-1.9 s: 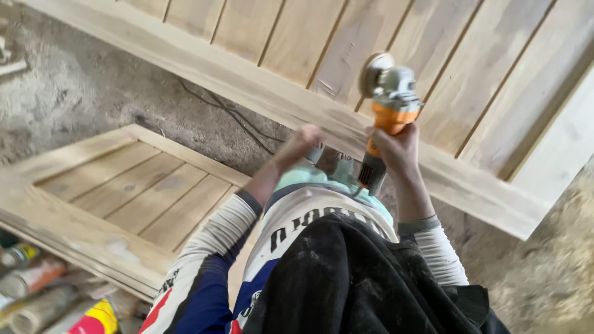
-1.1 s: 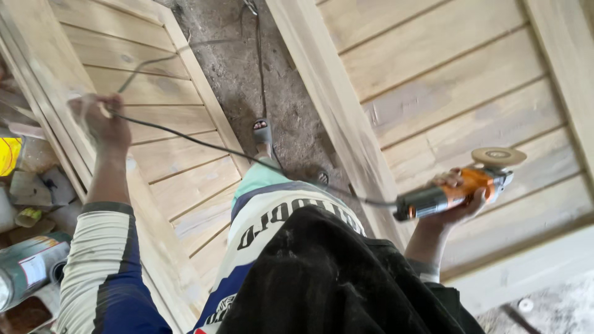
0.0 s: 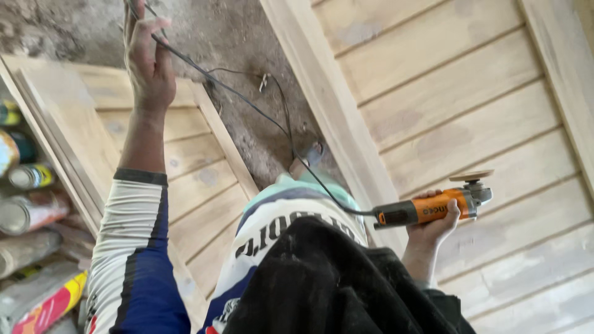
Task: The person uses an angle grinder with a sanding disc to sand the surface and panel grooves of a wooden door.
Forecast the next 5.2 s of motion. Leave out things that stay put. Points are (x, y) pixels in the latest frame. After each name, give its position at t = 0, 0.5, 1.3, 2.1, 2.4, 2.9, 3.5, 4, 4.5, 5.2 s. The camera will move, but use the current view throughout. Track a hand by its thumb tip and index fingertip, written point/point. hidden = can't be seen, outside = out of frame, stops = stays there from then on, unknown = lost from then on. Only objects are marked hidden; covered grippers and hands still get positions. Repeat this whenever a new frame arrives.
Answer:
orange angle grinder: (436, 207) (451, 93) (341, 25) (352, 50) (378, 70) (374, 71) (443, 27) outside outside outside
black power cord: (251, 104) (278, 99) (315, 91) (322, 97) (327, 98) (332, 107) (368, 102) (384, 90) (386, 87) (396, 88)
right hand: (454, 205)/(440, 196) (449, 86)/(450, 83) (331, 40)/(353, 26) (341, 65)/(362, 51) (367, 83)/(386, 68) (372, 86)/(385, 67) (431, 43)/(448, 27) (471, 11)/(489, 1) (504, 4)/outside (503, 13)/outside

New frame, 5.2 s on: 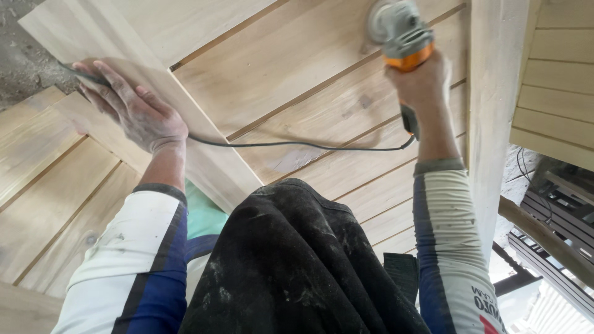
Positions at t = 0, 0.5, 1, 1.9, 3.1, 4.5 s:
orange angle grinder: (407, 51) (456, 44) (454, 43) (457, 52) (453, 45) (451, 5)
left hand: (135, 85)/(96, 62) (144, 76)/(108, 50) (151, 75)/(113, 48) (146, 74)/(107, 48) (144, 73)/(103, 48) (145, 78)/(102, 55)
right hand: (394, 69)/(413, 55) (435, 57)/(445, 50) (434, 53)/(443, 47) (438, 57)/(449, 52) (435, 49)/(449, 47) (430, 14)/(446, 9)

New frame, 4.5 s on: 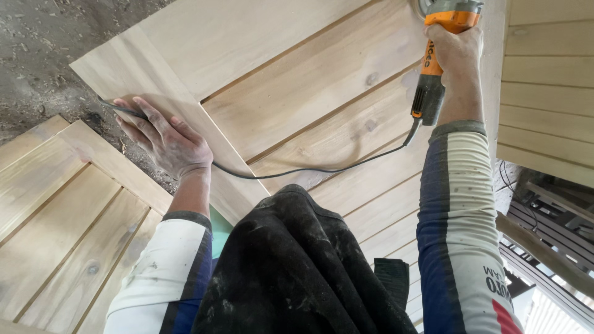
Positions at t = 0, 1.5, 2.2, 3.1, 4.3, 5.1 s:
orange angle grinder: (447, 23) (275, 118) (269, 103) (342, 62) (462, 26) (303, 101)
black power cord: (302, 169) (243, 177) (245, 177) (269, 182) (315, 156) (250, 182)
left hand: (172, 114)/(136, 97) (169, 114)/(133, 101) (169, 114)/(135, 103) (174, 109)/(140, 94) (185, 112)/(152, 93) (174, 114)/(141, 99)
right hand: (428, 33)/(443, 27) (277, 137)/(288, 117) (271, 127)/(281, 102) (331, 86)/(348, 69) (441, 40)/(472, 29) (297, 123)/(310, 106)

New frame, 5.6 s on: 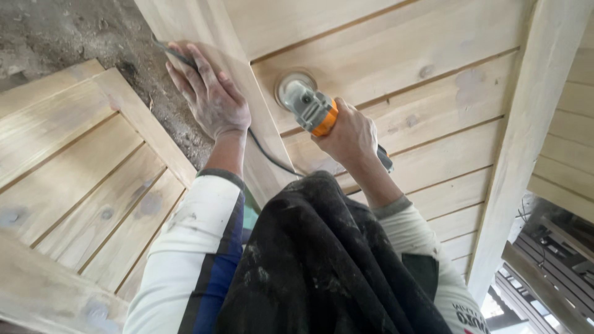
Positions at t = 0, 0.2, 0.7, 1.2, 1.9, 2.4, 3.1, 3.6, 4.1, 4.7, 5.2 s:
orange angle grinder: (317, 114) (348, 105) (429, 85) (409, 92) (373, 87) (452, 83) (391, 97) (317, 130) (402, 114) (474, 111) (329, 134)
black power cord: (271, 159) (279, 162) (321, 162) (292, 171) (290, 170) (324, 159) (278, 164) (265, 163) (310, 170) (322, 163) (275, 172)
left hand: (221, 72)/(191, 47) (220, 70)/(192, 44) (222, 74)/(192, 45) (222, 76)/(194, 51) (228, 73)/(199, 50) (228, 68)/(201, 40) (218, 72)/(192, 46) (209, 71)/(180, 45) (219, 74)/(190, 48) stops
right hand: (316, 134)/(335, 108) (340, 127)/(366, 98) (410, 100)/(430, 91) (390, 102)/(410, 95) (359, 109)/(378, 90) (427, 98)/(450, 90) (372, 108)/(392, 98) (312, 146)/(325, 125) (384, 129)/(403, 116) (453, 115)/(467, 109) (321, 154)/(337, 133)

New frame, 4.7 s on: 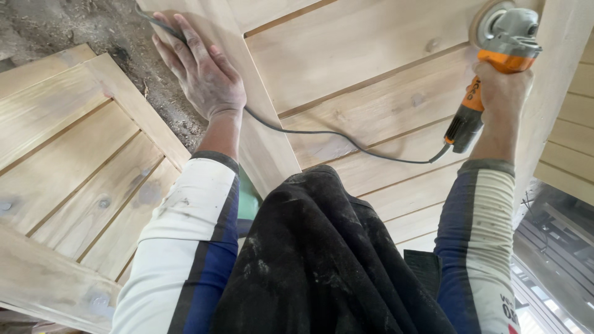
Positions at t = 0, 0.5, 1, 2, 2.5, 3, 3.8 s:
orange angle grinder: (501, 60) (336, 100) (379, 96) (450, 64) (334, 90) (297, 87) (322, 149)
black power cord: (329, 133) (280, 145) (308, 140) (334, 125) (286, 145) (283, 158) (278, 174)
left hand: (211, 44)/(178, 15) (210, 40)/(177, 11) (212, 28)/outside (221, 22)/outside (208, 57)/(190, 15) (215, 46)/(176, 19) (194, 44)/(164, 28)
right hand: (476, 68)/(493, 59) (328, 123)/(345, 99) (369, 115)/(387, 94) (427, 77)/(450, 68) (325, 110)/(343, 91) (289, 106)/(313, 87) (316, 168)/(335, 152)

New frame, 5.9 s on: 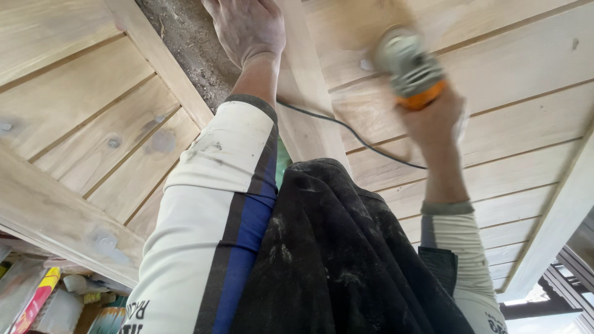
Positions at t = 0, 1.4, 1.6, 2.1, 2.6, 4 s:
orange angle grinder: (418, 84) outside outside outside outside outside
black power cord: hidden (394, 86) (397, 80) (399, 73) stops
right hand: (398, 103)/(421, 81) outside outside outside outside outside

